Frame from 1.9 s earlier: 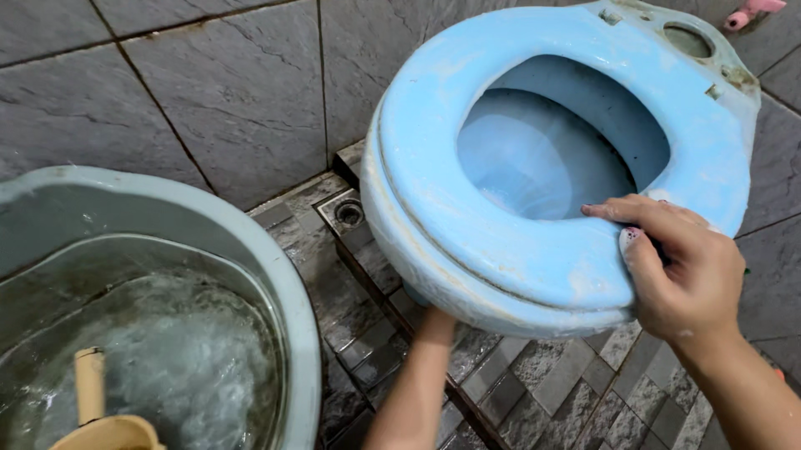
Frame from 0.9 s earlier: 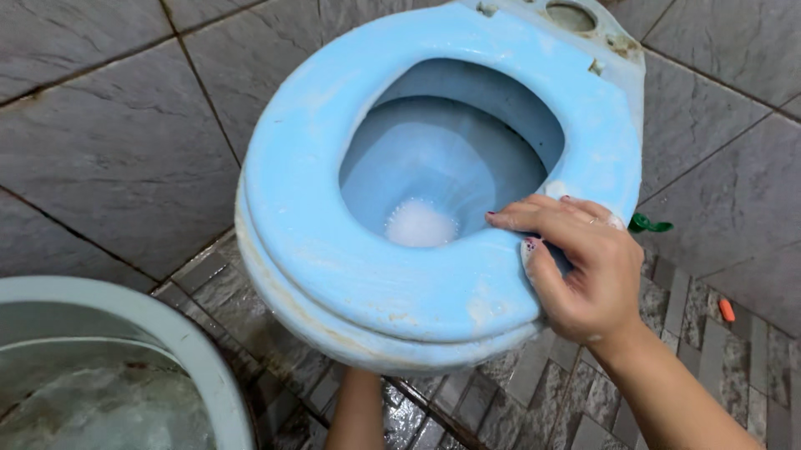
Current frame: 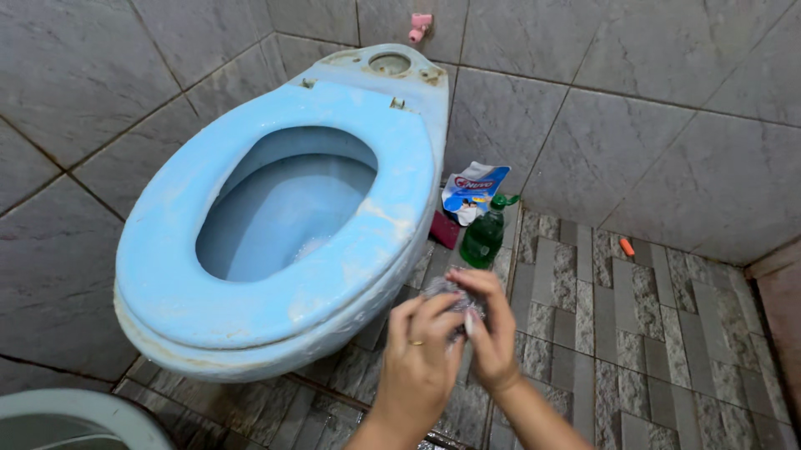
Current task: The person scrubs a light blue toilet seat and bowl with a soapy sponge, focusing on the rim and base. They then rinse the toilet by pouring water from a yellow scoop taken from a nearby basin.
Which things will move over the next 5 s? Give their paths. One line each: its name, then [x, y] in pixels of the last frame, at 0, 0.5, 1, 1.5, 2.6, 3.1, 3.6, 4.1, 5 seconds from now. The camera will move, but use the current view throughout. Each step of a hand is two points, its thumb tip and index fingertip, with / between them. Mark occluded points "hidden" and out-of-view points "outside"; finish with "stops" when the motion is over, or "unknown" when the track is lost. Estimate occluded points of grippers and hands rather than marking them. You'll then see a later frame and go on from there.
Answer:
soapy grey scrubbing sponge: [451, 297] [455, 199] hidden hidden [400, 204] hidden hidden hidden [349, 256]
left hand: [456, 342]/[449, 313] [392, 330]/[405, 254] [370, 324]/[375, 259] [355, 276]/[374, 249] [373, 285]/[338, 210] [369, 281]/[307, 207] [364, 269]/[298, 204] [358, 260]/[297, 200] [368, 268]/[308, 198]
right hand: [466, 314]/[457, 273] [458, 194]/[463, 175] [404, 254]/[386, 237] [375, 261]/[363, 248] [380, 193]/[374, 189] [395, 133]/[386, 126] [361, 163]/[352, 160] [381, 152]/[367, 144] [362, 290]/[341, 281]

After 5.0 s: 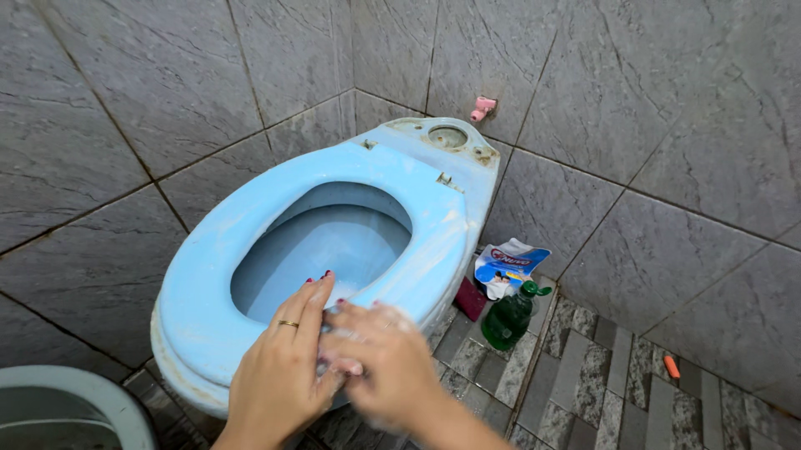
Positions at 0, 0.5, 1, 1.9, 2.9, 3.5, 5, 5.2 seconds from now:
soapy grey scrubbing sponge: [357, 328] [365, 340] [448, 300] [466, 265] hidden hidden hidden hidden
left hand: [366, 356]/[327, 274] [371, 351]/[339, 277] [436, 334]/[475, 263] [483, 255]/[485, 216] [486, 255]/[486, 219] [478, 260]/[484, 219] [476, 263]/[505, 241] [476, 263]/[499, 242]
right hand: [361, 365]/[343, 351] [365, 352]/[347, 326] [471, 266]/[447, 252] [484, 241]/[462, 225] [435, 250]/[419, 232] [454, 226]/[456, 211] [408, 240]/[413, 227] [406, 241]/[407, 230]

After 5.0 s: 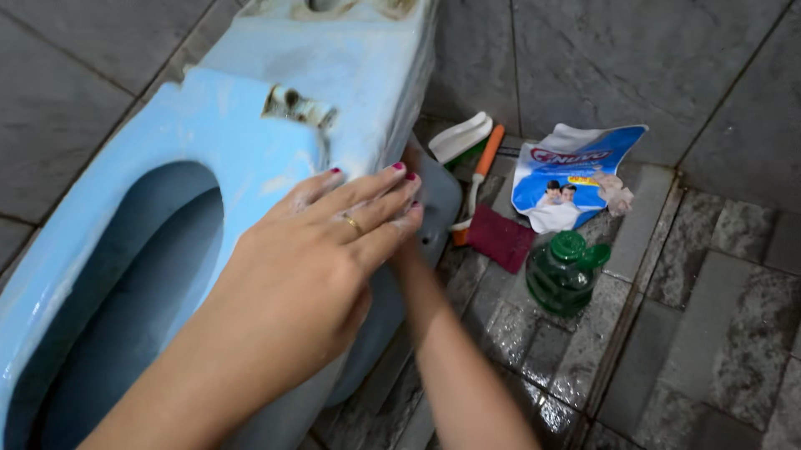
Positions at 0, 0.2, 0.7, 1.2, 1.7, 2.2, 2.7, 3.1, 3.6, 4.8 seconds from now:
left hand: [362, 280]/[423, 207] [364, 276]/[416, 210] [367, 285]/[413, 233] [373, 276]/[414, 218] [370, 282]/[408, 224] [371, 280]/[400, 229] [363, 281]/[388, 241] [369, 270]/[375, 252] [384, 272]/[386, 265] [331, 410]/[301, 381]
right hand: [371, 184]/[381, 158] [371, 186]/[376, 164] [403, 158]/[397, 149] [382, 157]/[382, 136] [361, 259]/[368, 229] [382, 281]/[402, 247] [367, 342]/[367, 315] [412, 303]/[412, 286] [416, 332]/[415, 326] [338, 449]/[336, 432]

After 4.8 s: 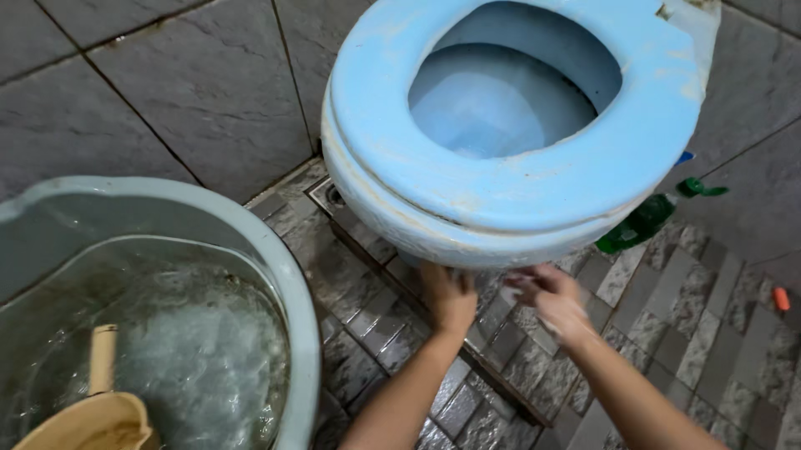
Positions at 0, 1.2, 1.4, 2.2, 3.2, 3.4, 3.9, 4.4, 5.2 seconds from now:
left hand: [465, 276]/[432, 252] [399, 219]/[390, 194] [411, 188]/[407, 172] [406, 192]/[412, 192] [407, 209]/[400, 197] [390, 228]/[388, 216] [399, 238]/[389, 221] [428, 219]/[428, 206] [451, 247]/[439, 232]
right hand: [527, 281]/[513, 275] [525, 249]/[527, 202] [516, 249]/[525, 208] [486, 250]/[491, 195] [477, 249]/[506, 209] [495, 239]/[517, 203] [478, 249]/[502, 203] [491, 245]/[505, 202] [485, 224]/[503, 194]

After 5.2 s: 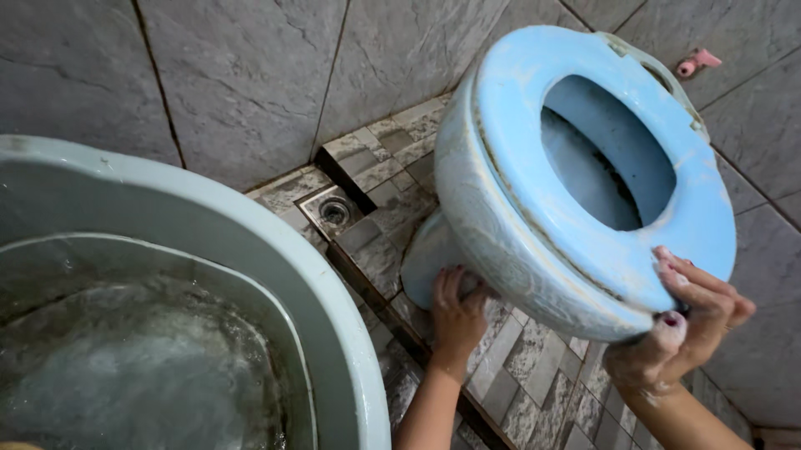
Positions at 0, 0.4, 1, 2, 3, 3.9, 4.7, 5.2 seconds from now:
soapy grey scrubbing sponge: hidden hidden hidden [539, 266] hidden [427, 115] hidden hidden
left hand: [486, 291]/[483, 276] [481, 253]/[468, 232] [483, 279]/[469, 264] [561, 265]/[547, 219] [403, 180]/[413, 165] [413, 121]/[425, 97] [439, 208]/[437, 177] [425, 184]/[446, 165]
right hand: [674, 315]/[660, 280] [674, 309]/[666, 284] [669, 302]/[658, 276] [657, 309]/[663, 281] [607, 316]/[616, 292] [615, 309]/[623, 281] [628, 304]/[638, 273] [629, 306]/[642, 273]

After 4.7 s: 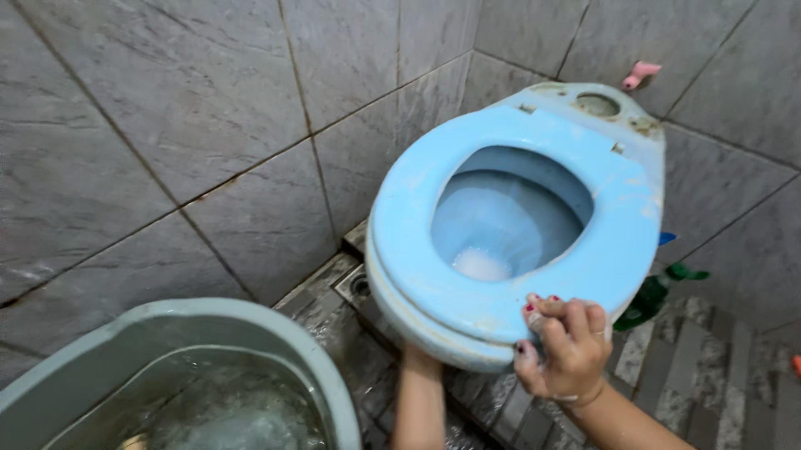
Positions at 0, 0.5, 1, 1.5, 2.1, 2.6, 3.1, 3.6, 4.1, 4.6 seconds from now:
soapy grey scrubbing sponge: hidden hidden [505, 291] [551, 286] [553, 280] [571, 266] hidden hidden hidden hidden
left hand: [378, 289]/[383, 262] [381, 267]/[402, 245] [505, 314]/[502, 270] [558, 347]/[544, 265] [561, 285]/[542, 235] [577, 280]/[548, 235] [582, 287]/[554, 258] [605, 337]/[552, 264] [469, 240]/[403, 195] [467, 239]/[384, 219]
right hand: [523, 341]/[529, 312] [525, 342]/[530, 312] [542, 335]/[544, 318] [536, 350]/[527, 309] [553, 331]/[542, 310] [590, 301]/[562, 273] [619, 261]/[581, 243] [609, 181]/[591, 156] [618, 154]/[602, 115] [413, 172]/[399, 164]

